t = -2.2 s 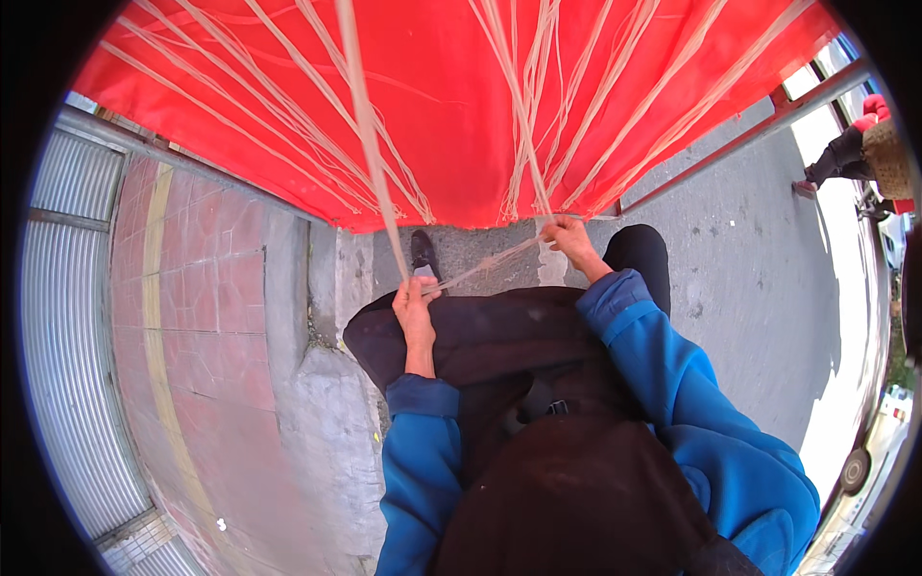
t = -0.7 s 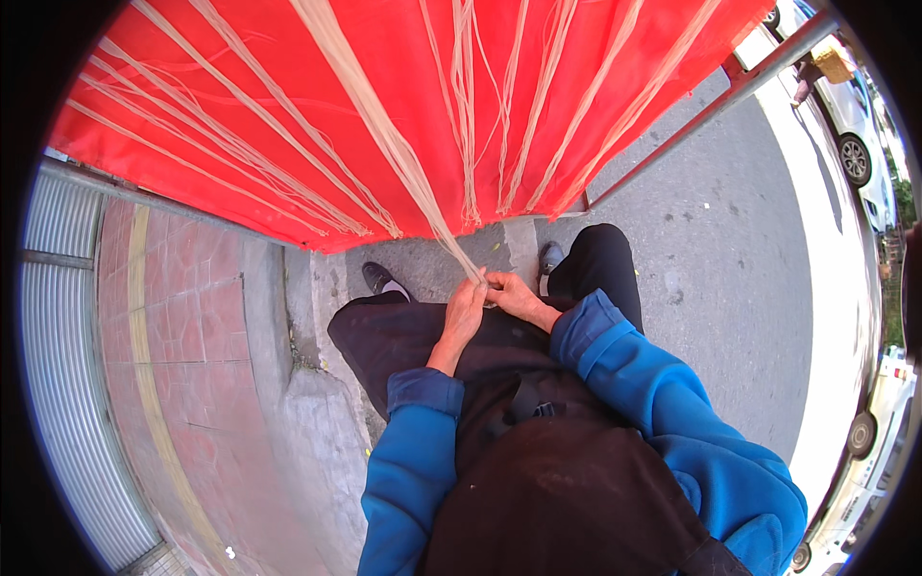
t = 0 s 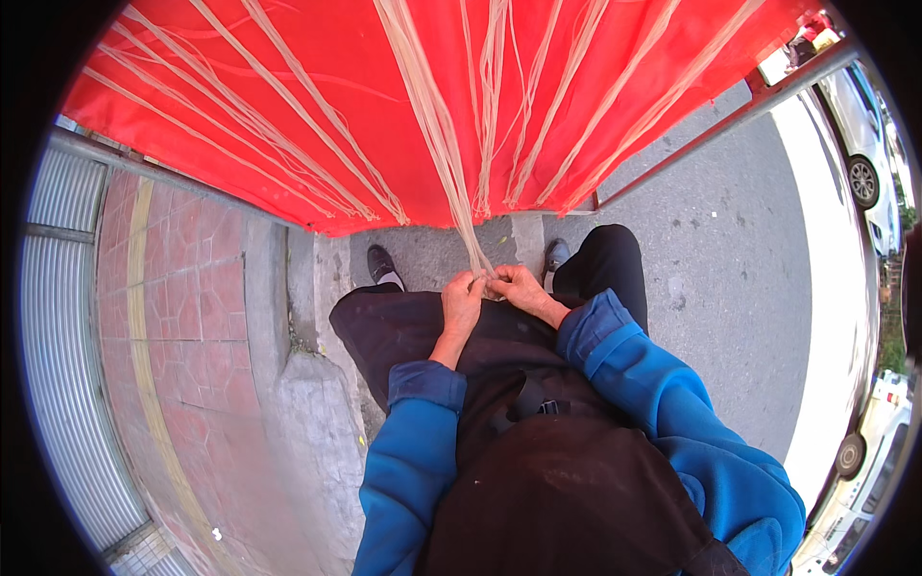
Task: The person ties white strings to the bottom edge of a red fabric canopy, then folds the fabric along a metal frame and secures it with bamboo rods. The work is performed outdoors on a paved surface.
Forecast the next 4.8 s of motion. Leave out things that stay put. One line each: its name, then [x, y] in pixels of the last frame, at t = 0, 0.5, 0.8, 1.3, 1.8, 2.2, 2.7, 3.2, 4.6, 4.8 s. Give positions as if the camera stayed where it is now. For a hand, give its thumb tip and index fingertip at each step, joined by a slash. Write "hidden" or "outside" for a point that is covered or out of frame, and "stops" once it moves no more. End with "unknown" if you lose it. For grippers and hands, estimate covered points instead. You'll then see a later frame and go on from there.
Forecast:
bundle of white strings: [436, 137] [433, 134] [433, 123] [452, 123] [418, 132] [433, 137] [439, 140] [426, 145] [433, 145] [434, 144]
left hand: [483, 278]/[481, 271] [452, 269]/[450, 272] [407, 261]/[410, 261] [372, 267]/[374, 263] [487, 279]/[487, 268] [491, 283]/[493, 282] [485, 281]/[484, 284] [474, 280]/[474, 280] [489, 287]/[489, 283] [485, 284]/[485, 282]
right hand: [486, 283]/[488, 289] [509, 255]/[509, 261] [550, 221]/[547, 229] [595, 200]/[591, 205] [492, 281]/[493, 281] [491, 294]/[491, 290] [489, 291]/[487, 291] [497, 280]/[497, 282] [492, 289]/[491, 290] [490, 290]/[487, 290]

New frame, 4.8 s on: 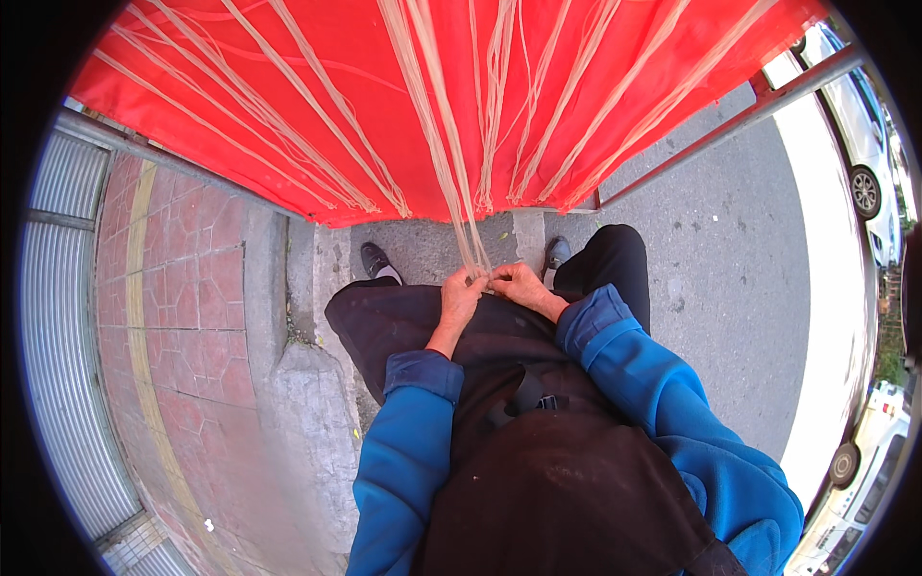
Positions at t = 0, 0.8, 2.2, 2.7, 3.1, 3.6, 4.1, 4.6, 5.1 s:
bundle of white strings: [438, 137] [406, 141] [424, 154] [431, 148] [442, 148] [436, 140] [519, 122] [427, 107] [388, 24]
left hand: [484, 278]/[484, 276] [463, 273]/[459, 272] [470, 285]/[464, 269] [470, 283]/[471, 271] [471, 283]/[468, 276] [390, 273]/[389, 272] [417, 272]/[418, 266] [462, 286]/[461, 272] [462, 284]/[457, 270]
right hand: [489, 284]/[486, 284] [501, 266]/[501, 270] [470, 282]/[464, 277] [476, 279]/[473, 279] [478, 279]/[480, 282] [537, 223]/[537, 230] [540, 224]/[540, 229] [495, 263]/[497, 243] [472, 76]/[470, 45]

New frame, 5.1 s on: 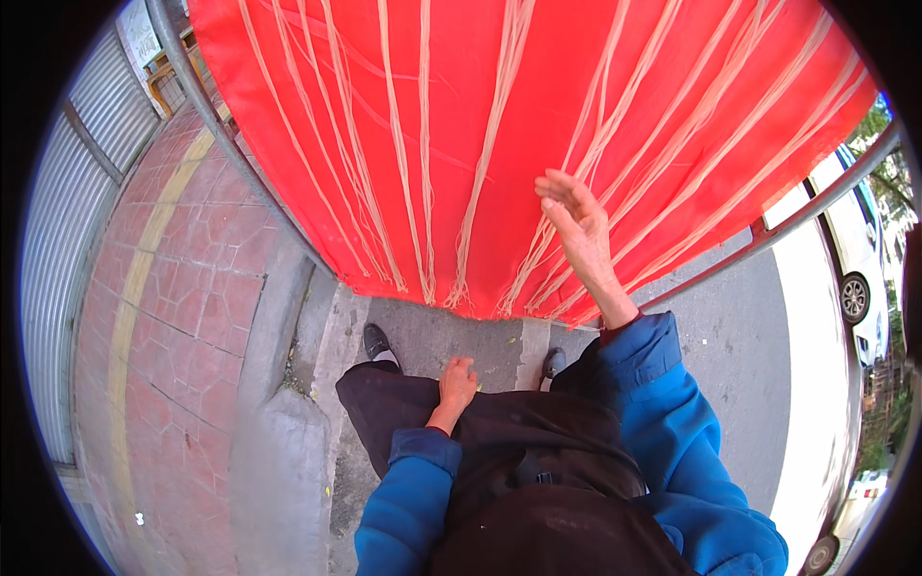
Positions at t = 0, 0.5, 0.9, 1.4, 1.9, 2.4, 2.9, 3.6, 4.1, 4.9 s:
bundle of white strings: [490, 137] [532, 107] [573, 137] [521, 174] [547, 166] [498, 174] [498, 190] stops
bundle of white strings: [409, 144] [409, 144] [409, 144] [409, 144] [409, 144] [409, 144] [405, 118] [420, 202] [425, 211] [429, 182]
left hand: [473, 375]/[469, 362] [470, 373]/[468, 364] [470, 373]/[467, 366] [462, 374]/[462, 370] [461, 378]/[463, 373] [453, 353]/[453, 348] [421, 194]/[402, 179] [455, 326]/[458, 317] [476, 360]/[470, 348] [460, 354]/[458, 342]
right hand: [545, 204]/[547, 175] [530, 126]/[507, 113] [558, 214]/[547, 209] [533, 239]/[522, 232] [529, 268]/[522, 261] [515, 325]/[508, 319] [518, 360]/[512, 360] [473, 326]/[468, 314] [471, 351]/[462, 345] [472, 356]/[468, 345]

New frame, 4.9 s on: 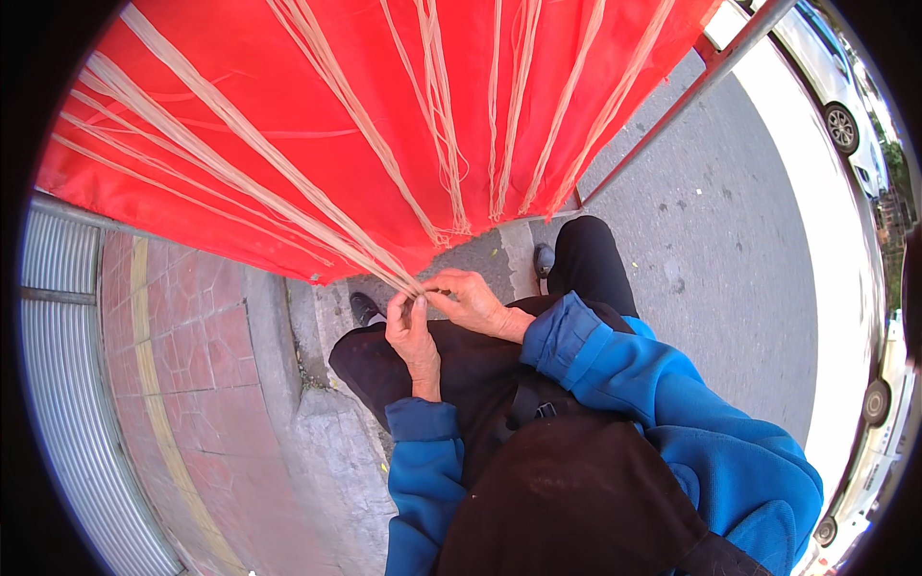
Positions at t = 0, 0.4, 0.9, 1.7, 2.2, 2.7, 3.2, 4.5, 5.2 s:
bundle of white strings: [267, 166] [265, 167] [289, 140] [214, 85] [224, 117] [264, 149] [354, 127] [341, 168] [419, 130]
left hand: [419, 300]/[412, 288] [419, 299]/[414, 292] [379, 304]/[378, 303] [402, 302]/[404, 297] [439, 299]/[439, 287] [403, 298]/[414, 296] [413, 297]/[412, 290] [453, 296]/[454, 285] [392, 300]/[400, 293]
right hand: [429, 298]/[421, 288] [429, 299]/[424, 291] [490, 207]/[486, 208] [492, 216]/[482, 212] [440, 299]/[434, 292] [473, 244]/[470, 242] [474, 251]/[474, 248] [459, 289]/[460, 287] [501, 228]/[501, 229]

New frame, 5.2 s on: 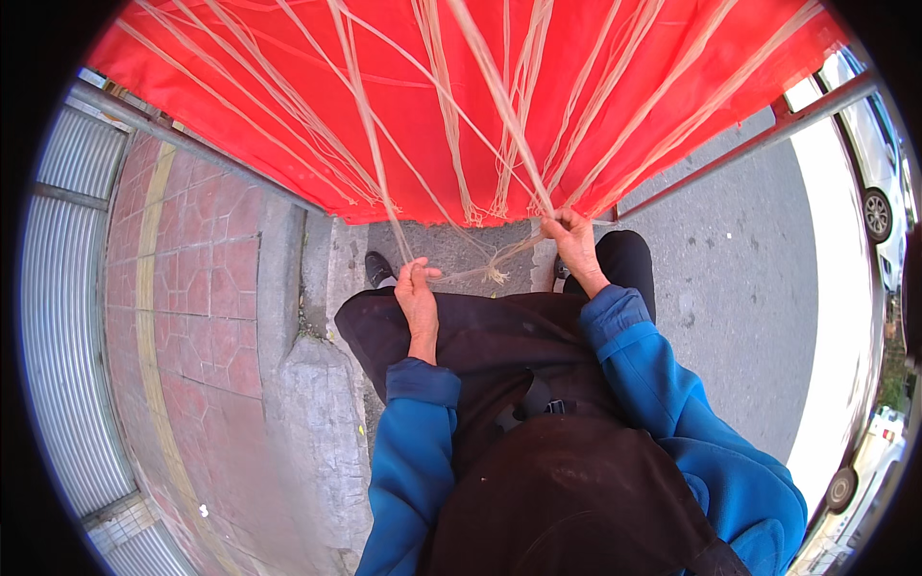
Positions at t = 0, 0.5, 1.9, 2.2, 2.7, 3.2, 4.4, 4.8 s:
bundle of white strings: [501, 104] [642, 84] [368, 106] stops
bundle of white strings: [284, 104] [284, 104] [239, 58] [245, 82] [274, 112] [297, 125] [226, 133] [290, 128]
left hand: [417, 266]/[426, 260] [360, 274]/[371, 266] [307, 126]/[299, 110] [331, 156]/[335, 146] [423, 252]/[428, 238] [453, 270]/[456, 259] [353, 279]/[357, 272] [423, 265]/[426, 253]
right hand: [542, 221]/[542, 222] [650, 172]/[644, 175] [544, 245]/[540, 242] [533, 248]/[529, 245] [445, 258]/[435, 242] [462, 270]/[457, 270] [632, 162]/[625, 162] [519, 218]/[515, 207]

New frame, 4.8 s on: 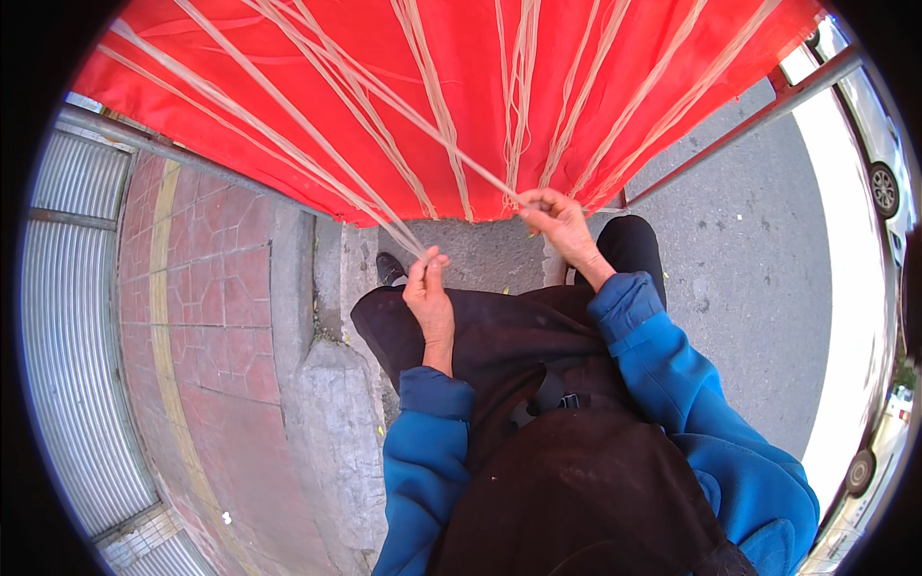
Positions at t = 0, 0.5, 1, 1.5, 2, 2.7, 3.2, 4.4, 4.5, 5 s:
bundle of white strings: [288, 137] [337, 117] [368, 126] [591, 61] [632, 58] [518, 50] [540, 57] outside stops
left hand: [432, 262]/[434, 250] [490, 253]/[489, 242] [476, 268]/[478, 263] [367, 273]/[372, 269] [319, 298]/[321, 293] [493, 259]/[495, 253] [495, 263]/[500, 261] [505, 278]/[495, 256] [532, 291]/[529, 273] [562, 310]/[560, 293]
right hand: [524, 210]/[520, 199] [490, 247]/[484, 244] [493, 248]/[495, 248] [592, 171]/[589, 175] [634, 156]/[632, 156] [501, 260]/[494, 252] [503, 258]/[501, 254] [573, 271]/[568, 251] [567, 294]/[555, 281] [598, 334]/[593, 326]

